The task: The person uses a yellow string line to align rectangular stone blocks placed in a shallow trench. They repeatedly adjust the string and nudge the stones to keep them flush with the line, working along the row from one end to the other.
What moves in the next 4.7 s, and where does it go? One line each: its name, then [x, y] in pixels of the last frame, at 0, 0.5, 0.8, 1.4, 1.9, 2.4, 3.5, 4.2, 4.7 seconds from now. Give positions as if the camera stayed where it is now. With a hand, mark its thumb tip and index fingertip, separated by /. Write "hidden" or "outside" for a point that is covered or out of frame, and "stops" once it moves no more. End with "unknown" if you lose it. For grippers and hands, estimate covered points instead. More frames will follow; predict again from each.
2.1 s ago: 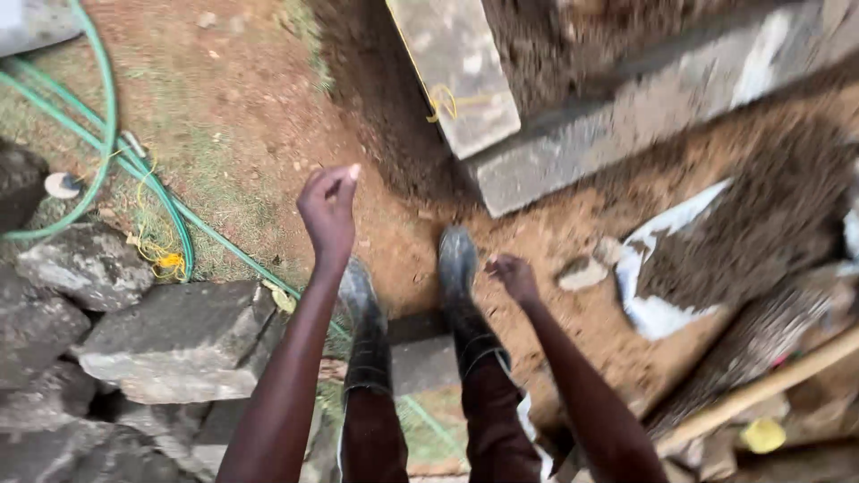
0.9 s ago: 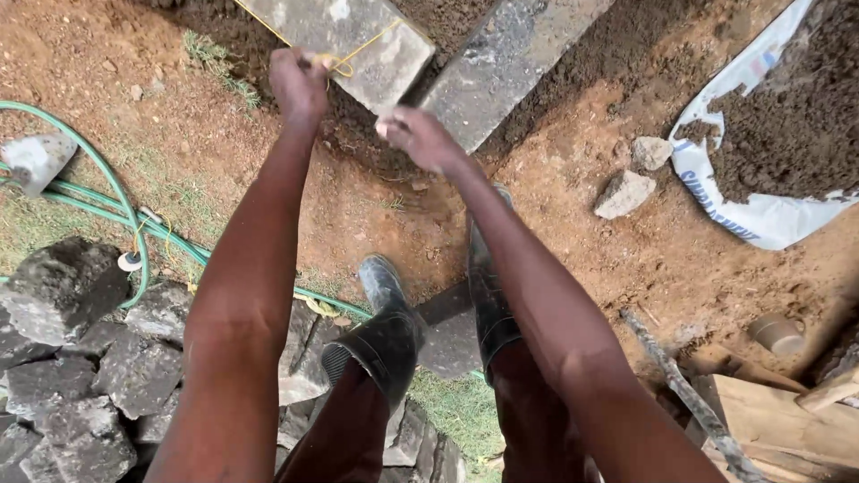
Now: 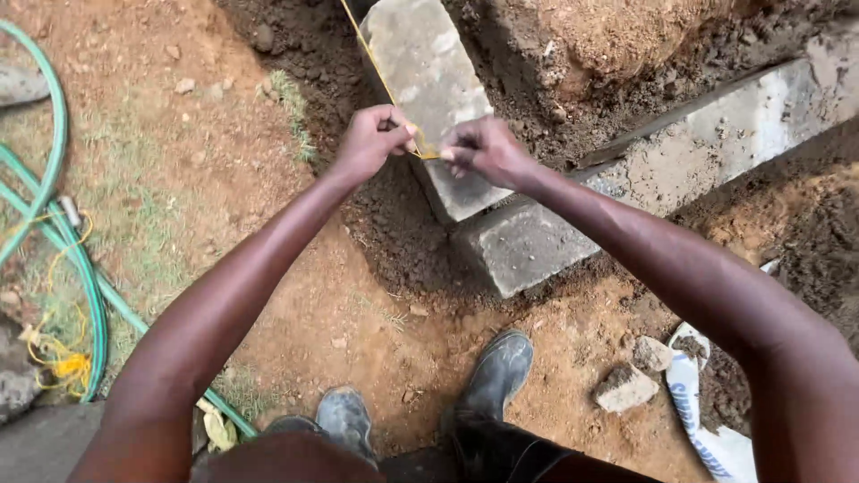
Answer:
left hand: [415, 130]/[412, 130] [426, 143]/[426, 140] [409, 149]/[410, 157] [421, 165]/[419, 153] [422, 167]/[419, 154] [415, 160]/[420, 154] [418, 156]/[418, 160] [413, 163]/[416, 167] [412, 162]/[416, 163]
right hand: [448, 155]/[447, 159] [438, 159]/[439, 157] [447, 174]/[446, 180] [442, 153]/[440, 152] [426, 162]/[432, 162] [425, 165]/[434, 168] [434, 166]/[437, 162] [431, 172]/[437, 168] [428, 162]/[433, 161]

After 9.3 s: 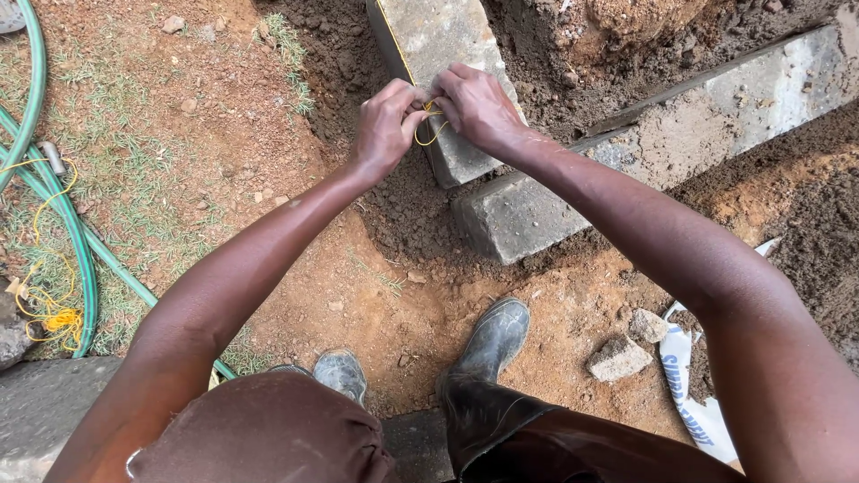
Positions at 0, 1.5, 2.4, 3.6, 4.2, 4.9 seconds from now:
left hand: [428, 114]/[428, 99] [423, 100]/[423, 98] [419, 107]/[424, 100] [417, 104]/[411, 91] [420, 102]/[420, 95] [417, 107]/[425, 114]
right hand: [439, 96]/[440, 94] [447, 108]/[444, 108] [445, 112]/[442, 110] [434, 95]/[435, 91] [437, 91]/[440, 99] [441, 91]/[437, 97]

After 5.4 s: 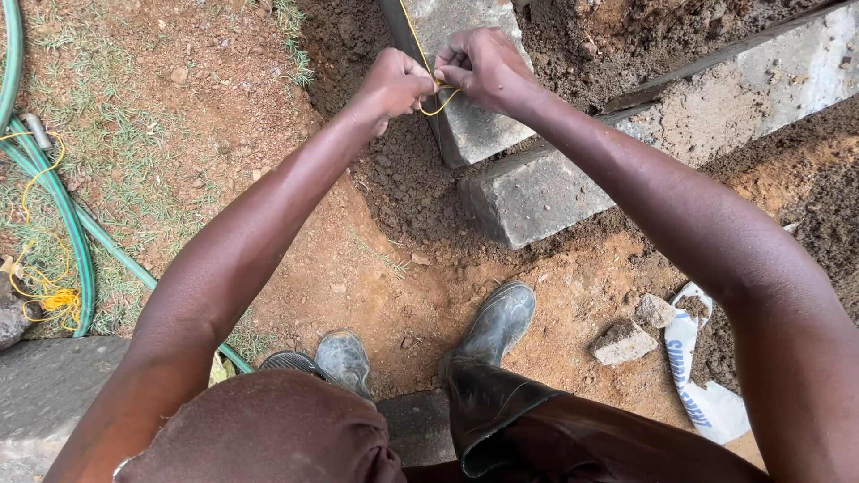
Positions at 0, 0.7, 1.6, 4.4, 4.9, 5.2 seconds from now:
yellow string line: [435, 86] [431, 88] [432, 85] [440, 69] [448, 57] [482, 30]
left hand: [430, 91]/[426, 94] [423, 84]/[423, 85] [420, 78]/[417, 66] unknown
right hand: [441, 72]/[443, 77] [434, 66]/[440, 73] [443, 43]/[447, 41] [445, 92]/[455, 90] [469, 58]/[468, 63] [510, 9]/[514, 54]

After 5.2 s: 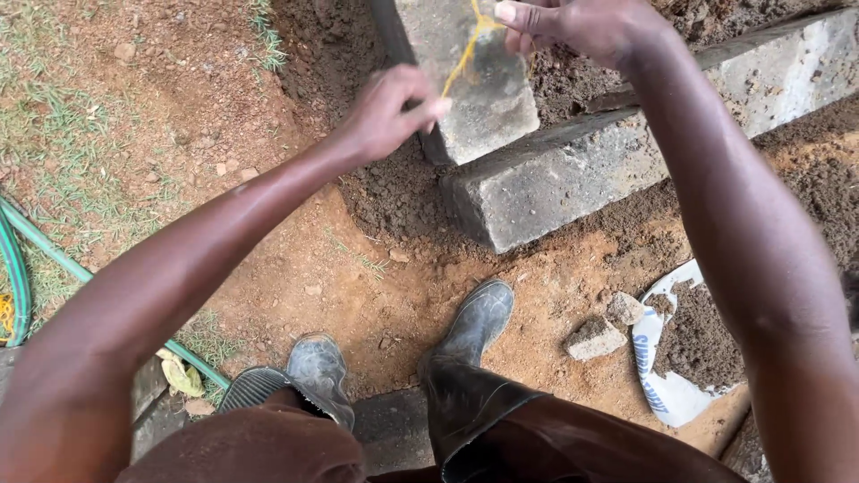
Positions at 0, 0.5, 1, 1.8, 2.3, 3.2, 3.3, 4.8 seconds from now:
yellow string line: [479, 27] outside outside outside [524, 221] [378, 244] [391, 235] [481, 185]
left hand: [442, 99]/[424, 123] [409, 317]/[411, 323] [494, 62]/[494, 53] [453, 65]/[455, 62] [499, 24]/[501, 19] [357, 249]/[342, 228] [377, 237]/[371, 224] [454, 235]/[450, 231]
right hand: [512, 8]/[511, 55] outside [576, 103]/[569, 101] [601, 7]/[596, 19] [588, 312]/[541, 273] [517, 362]/[507, 379] [572, 388]/[564, 396] [514, 262]/[507, 268]

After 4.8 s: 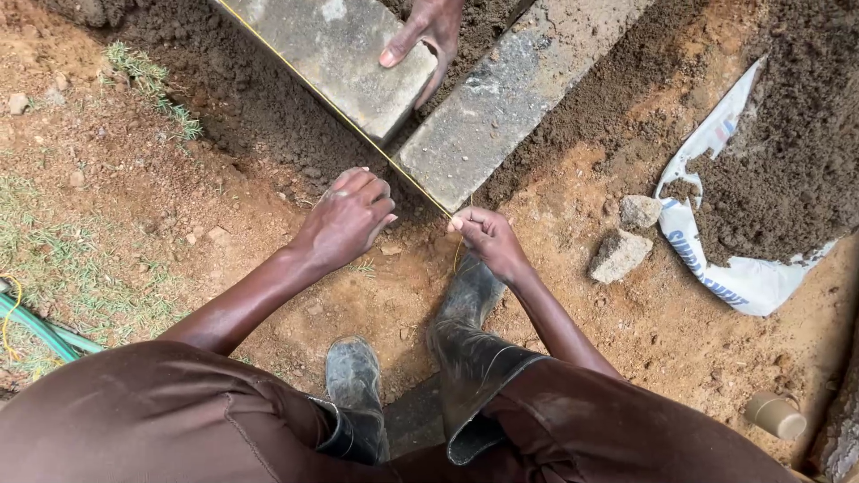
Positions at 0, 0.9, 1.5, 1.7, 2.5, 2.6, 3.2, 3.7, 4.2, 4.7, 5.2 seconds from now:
yellow string line: [389, 160] [387, 155] [390, 158] [384, 155] [366, 150] [345, 151] [382, 162] [400, 173] [391, 167] stops
left hand: [389, 216]/[388, 213] [376, 220]/[376, 214] [370, 223]/[368, 217] [383, 243]/[396, 209] [414, 195]/[431, 165] [414, 196]/[420, 180] [407, 181]/[406, 172] [401, 167]/[397, 150] [414, 239]/[436, 226] [427, 251]/[451, 218] [415, 245]/[444, 219]
right hand: [455, 219]/[452, 227] [460, 214]/[455, 219] [497, 189]/[498, 197] [501, 181]/[508, 196] [495, 275]/[484, 277] [487, 274]/[480, 279] [496, 262]/[493, 276] [512, 239]/[510, 251] [518, 195]/[519, 206] [508, 173]/[512, 183] [524, 149]/[525, 153]

